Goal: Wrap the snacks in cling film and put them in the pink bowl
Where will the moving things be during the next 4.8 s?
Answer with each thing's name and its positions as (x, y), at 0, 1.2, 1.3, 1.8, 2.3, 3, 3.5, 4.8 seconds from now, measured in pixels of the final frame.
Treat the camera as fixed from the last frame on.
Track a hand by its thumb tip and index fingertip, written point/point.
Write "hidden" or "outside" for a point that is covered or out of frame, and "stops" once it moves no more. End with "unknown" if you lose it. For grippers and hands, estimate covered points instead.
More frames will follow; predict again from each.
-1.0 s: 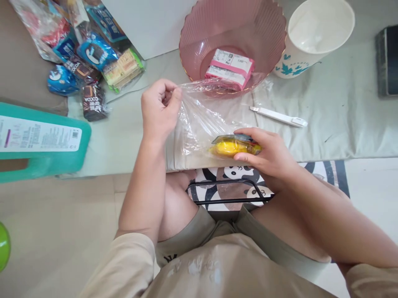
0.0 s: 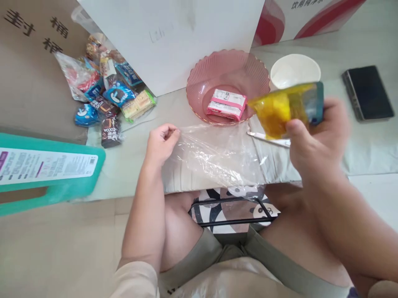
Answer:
clear cling film sheet: (219, 153) (238, 156) (241, 154) (247, 151) (245, 154) (224, 136) (218, 141) (219, 132)
left hand: (180, 132)/(179, 135) (202, 144)/(195, 129) (203, 135)/(189, 119) (200, 147)/(190, 126) (209, 151)/(206, 132) (172, 124)/(176, 121) (162, 121)/(168, 122) (164, 116)/(170, 125)

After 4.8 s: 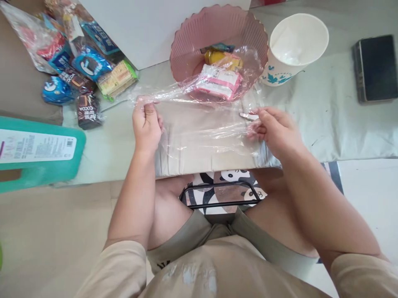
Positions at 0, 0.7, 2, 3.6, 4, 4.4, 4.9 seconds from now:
clear cling film sheet: (206, 114) (204, 119) (216, 106) (217, 127) (218, 135) (218, 136) (212, 130)
left hand: (143, 93)/(153, 105) (144, 93)/(147, 105) (155, 116)/(143, 110) (168, 110)/(165, 112) (169, 117)/(161, 123) (161, 106)/(166, 121) (174, 122)/(166, 107)
right hand: (249, 113)/(247, 117) (246, 133)/(245, 125) (269, 94)/(268, 106) (262, 108)/(265, 115) unknown

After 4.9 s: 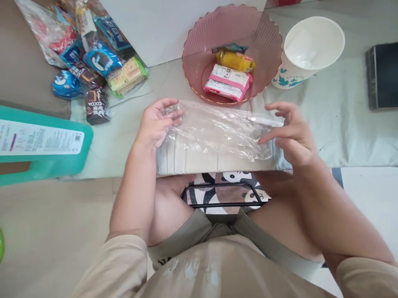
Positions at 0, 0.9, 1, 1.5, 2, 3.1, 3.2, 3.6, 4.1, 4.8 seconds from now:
clear cling film sheet: (221, 130) (210, 134) (210, 134) (211, 136) (210, 140) (211, 139) (213, 139) (213, 140) (219, 157) (235, 111)
left hand: (182, 121)/(175, 105) (172, 144)/(174, 145) (168, 144)/(169, 146) (170, 145)/(168, 146) (175, 146)/(172, 148) (190, 125)/(185, 107) (184, 123)/(177, 106) (175, 120)/(172, 120) (200, 140)/(188, 137) (239, 136)/(236, 121)
right hand: (269, 136)/(259, 146) (249, 150)/(244, 147) (249, 150)/(248, 151) (247, 157)/(252, 159) (247, 162)/(251, 166) (240, 157)/(243, 162) (245, 149)/(245, 153) (249, 137)/(245, 142) (223, 145)/(217, 141) (248, 115)/(252, 123)

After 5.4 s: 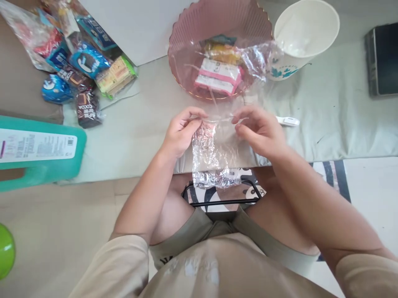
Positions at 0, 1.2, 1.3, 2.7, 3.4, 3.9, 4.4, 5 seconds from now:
clear cling film sheet: (221, 114) (227, 150) (227, 151) (223, 119) (223, 120) (220, 136) (222, 120) (225, 116)
left hand: (204, 119)/(205, 117) (205, 121)/(202, 123) (204, 122)/(202, 124) (214, 125)/(211, 123) (213, 134)/(210, 129) (197, 120)/(202, 131) (206, 129)/(199, 126) (206, 124)/(200, 123)
right hand: (234, 127)/(232, 119) (236, 128)/(243, 129) (236, 127)/(244, 131) (229, 128)/(232, 123) (245, 114)/(246, 115) (233, 133)/(238, 135) (238, 120)/(245, 124) (239, 119)/(245, 123)

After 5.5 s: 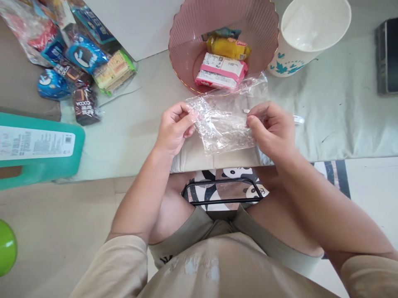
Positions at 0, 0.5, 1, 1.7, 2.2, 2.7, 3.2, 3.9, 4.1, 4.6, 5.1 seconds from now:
clear cling film sheet: (226, 116) (222, 121) (224, 114) (223, 114) (226, 114) (216, 122) (220, 119) (221, 116) (222, 118) (222, 134) (220, 126)
left hand: (202, 110)/(189, 118) (206, 113)/(196, 120) (185, 95)/(196, 104) (207, 123)/(207, 123) (205, 131)/(198, 106) (182, 96)/(185, 112) (190, 100)/(191, 117) (200, 118)/(195, 107) (202, 125)/(196, 122) (199, 116)/(192, 124) (205, 129)/(199, 124)
right hand: (242, 117)/(248, 122) (238, 124)/(243, 127) (239, 121)/(244, 125) (238, 124)/(244, 128) (240, 125)/(244, 126) (236, 129)/(239, 131) (235, 127)/(242, 129) (232, 127)/(243, 131) (234, 126)/(244, 132) (244, 123)/(242, 128) (233, 129)/(244, 122)

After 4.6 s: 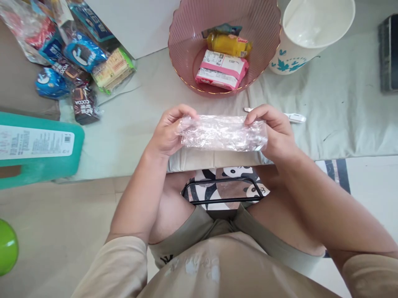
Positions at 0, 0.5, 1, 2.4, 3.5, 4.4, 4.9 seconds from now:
clear cling film sheet: (223, 132) (221, 125) (240, 91) (234, 125) (320, 23) (338, 12) (351, 2)
left hand: (199, 114)/(192, 122) (205, 128)/(199, 123) (213, 121)/(197, 114) (231, 128)/(221, 108) (309, 13)/(306, 27) (304, 42)/(346, 15) outside
right hand: (245, 121)/(243, 126) (234, 128)/(245, 120) (259, 118)/(250, 96) (230, 129)/(239, 121) outside/(375, 58) outside/(358, 60) (386, 23)/(347, 71)

